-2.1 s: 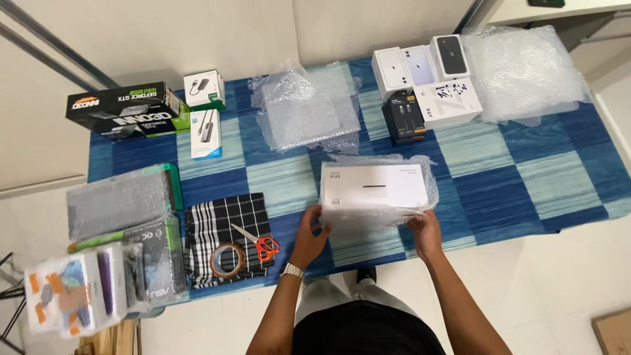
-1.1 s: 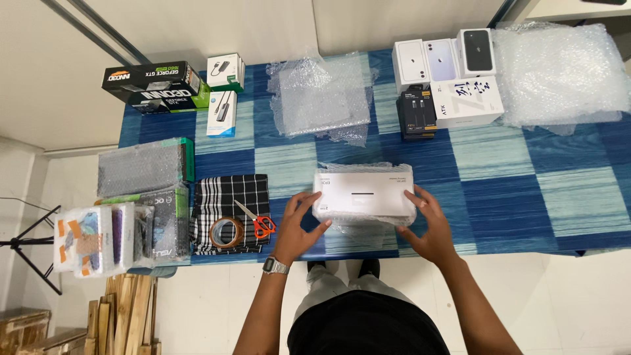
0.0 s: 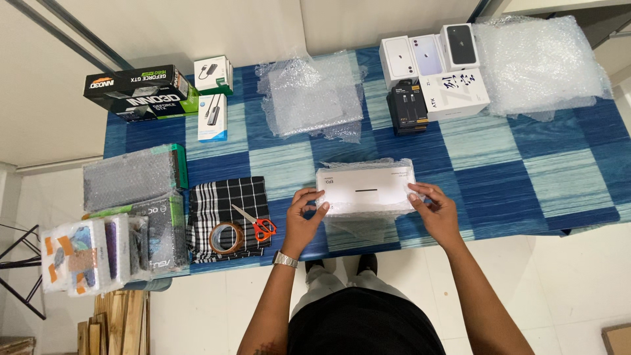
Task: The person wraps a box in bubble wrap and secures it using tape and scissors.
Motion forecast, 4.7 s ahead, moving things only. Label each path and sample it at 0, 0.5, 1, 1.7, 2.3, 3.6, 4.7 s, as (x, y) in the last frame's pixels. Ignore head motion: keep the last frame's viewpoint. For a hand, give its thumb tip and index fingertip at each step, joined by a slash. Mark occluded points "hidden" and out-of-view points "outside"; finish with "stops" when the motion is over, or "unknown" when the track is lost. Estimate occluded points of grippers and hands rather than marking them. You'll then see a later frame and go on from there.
white box in bubble wrap: (365, 194) (367, 192) (362, 186) (354, 205) (353, 200) (346, 210) (346, 210)
roll of brown packing tape: (226, 238) (226, 238) (226, 238) (226, 238) (226, 238) (226, 237) (266, 225)
left hand: (328, 203)/(324, 193) (323, 209)/(306, 190) (338, 211)/(315, 195) (329, 201)/(319, 202) (348, 253)/(313, 209) (245, 234)/(207, 231) (292, 243)/(278, 199)
right hand: (409, 196)/(408, 185) (441, 195)/(431, 179) (408, 209)/(407, 190) (387, 197)/(390, 188) (378, 219)/(394, 196) (356, 203)/(363, 188) (297, 210)/(299, 213)

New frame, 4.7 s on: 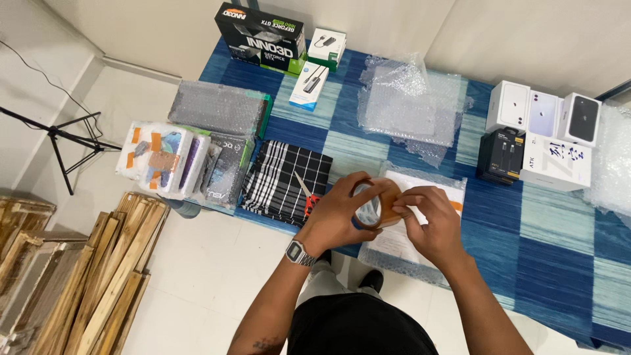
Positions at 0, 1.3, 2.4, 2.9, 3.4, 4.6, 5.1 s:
roll of brown packing tape: (375, 203) (391, 209) (396, 238) (387, 246) (342, 240) (289, 225) (324, 225)
orange-handled scissors: (309, 196) (309, 196) (309, 196) (309, 196) (309, 196) (359, 197) (365, 200)
left hand: (380, 231)/(387, 184) (396, 236)/(400, 184) (406, 262)/(411, 193) (401, 267)/(408, 221) (350, 260)/(350, 211) (280, 236)/(274, 187) (316, 241)/(316, 184)
right hand: (396, 203)/(397, 206) (416, 211)/(421, 215) (423, 214)/(423, 213) (412, 222)/(409, 180) (374, 202)/(371, 168) (358, 218)/(354, 200) (378, 227)/(367, 204)

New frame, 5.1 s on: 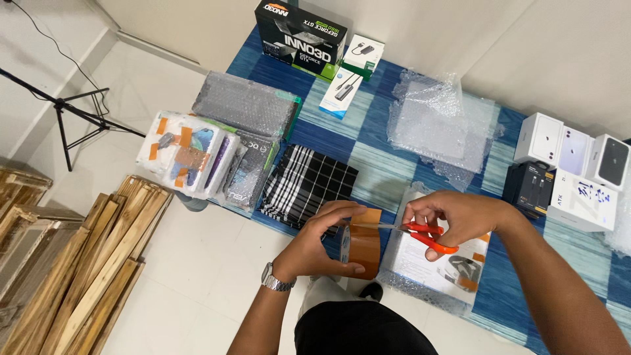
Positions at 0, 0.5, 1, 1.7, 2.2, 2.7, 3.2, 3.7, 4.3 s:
white box in bubble wrap: (437, 250) (437, 250) (437, 250) (437, 250) (437, 250) (437, 250) (437, 250) (442, 253) (464, 243)
roll of brown packing tape: (360, 248) (363, 252) (356, 255) (297, 207) stops
orange-handled scissors: (409, 230) (415, 234) (413, 233) (344, 206) (327, 204) (332, 208) stops
small piece of brown tape: hidden hidden (369, 217) (322, 196) (299, 187) (353, 198) (422, 223) (524, 246) (541, 234)
left hand: (364, 272)/(366, 210) (372, 283)/(373, 219) (368, 282)/(366, 216) (311, 212)/(300, 179) (306, 208)/(299, 187) (351, 214)/(356, 193) (410, 237)/(420, 219) (419, 223)/(407, 207) (444, 221)/(426, 202)
right hand: (426, 262)/(409, 233) (432, 264)/(420, 236) (428, 258)/(419, 234) (343, 222)/(349, 210) (327, 213)/(331, 208) (355, 201)/(356, 196) (414, 228)/(420, 214) (503, 250)/(538, 250) (517, 248)/(541, 237)

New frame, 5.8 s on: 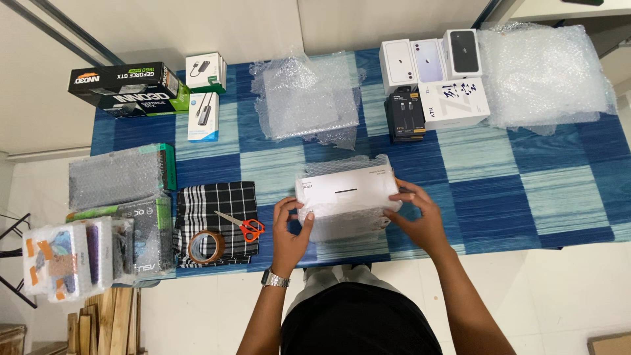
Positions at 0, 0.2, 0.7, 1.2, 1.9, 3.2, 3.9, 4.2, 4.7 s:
white box in bubble wrap: (347, 197) (347, 198) (346, 197) (347, 200) (348, 205) (351, 210) stops
small piece of brown tape: hidden hidden hidden (407, 184) (404, 191) (418, 210) (405, 221) (403, 218) (398, 217)
left hand: (311, 213)/(303, 208) (312, 214)/(303, 210) (371, 215)/(374, 198) (391, 199)/(389, 199) (383, 217)/(394, 204) (383, 226)/(393, 214) stops
right hand: (384, 212)/(390, 198) (385, 205)/(390, 200) (385, 204)/(389, 195) (386, 212)/(410, 184) (389, 217)/(407, 186) (419, 218)/(411, 186) (402, 234)/(396, 208) (399, 231)/(401, 206) (396, 225)/(399, 201)

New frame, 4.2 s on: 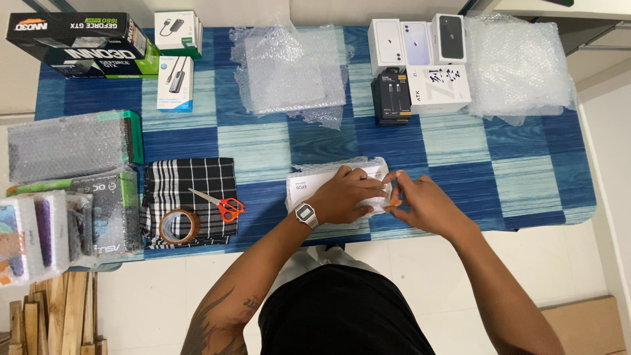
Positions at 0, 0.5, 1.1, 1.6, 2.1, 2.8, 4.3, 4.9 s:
roll of brown packing tape: (178, 226) (178, 226) (178, 226) (178, 226) (178, 226) (177, 230) (193, 235) (193, 239)
left hand: (371, 209)/(382, 197) (369, 209)/(381, 195) (371, 212)/(380, 197) (372, 212)/(376, 195) (367, 207)/(370, 195) (218, 206)/(192, 192) (214, 250)/(192, 203) (217, 253)/(199, 205)
right hand: (389, 212)/(393, 188) (386, 206)/(390, 183) (389, 200)/(386, 177) (389, 191)/(392, 164) (390, 193)/(395, 175) (399, 184)/(408, 175) (197, 212)/(197, 212) (215, 210)/(222, 208)

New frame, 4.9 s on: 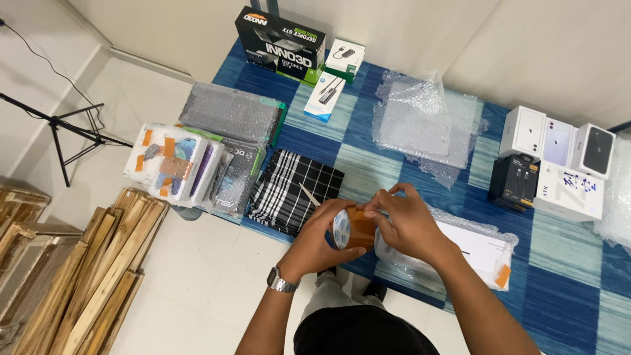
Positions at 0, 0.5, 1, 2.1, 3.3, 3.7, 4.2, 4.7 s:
roll of brown packing tape: (354, 229) (371, 235) (388, 249) (270, 261) (334, 266) (388, 275) (395, 276) (383, 272)
orange-handled scissors: (314, 200) (314, 200) (314, 200) (321, 206) (418, 234) (443, 245) (443, 240) (436, 234)
left hand: (365, 249)/(358, 202) (379, 264)/(373, 202) (392, 281)/(378, 204) (290, 279)/(261, 235) (340, 306)/(323, 226) (385, 315)/(378, 232) (394, 312)/(390, 237) (386, 304)/(379, 230)
right hand: (367, 212)/(373, 213) (377, 214)/(381, 213) (400, 218)/(392, 214) (327, 211)/(328, 212) (446, 278)/(413, 238) (479, 292)/(445, 253) (479, 286)/(451, 248) (470, 268)/(452, 244)

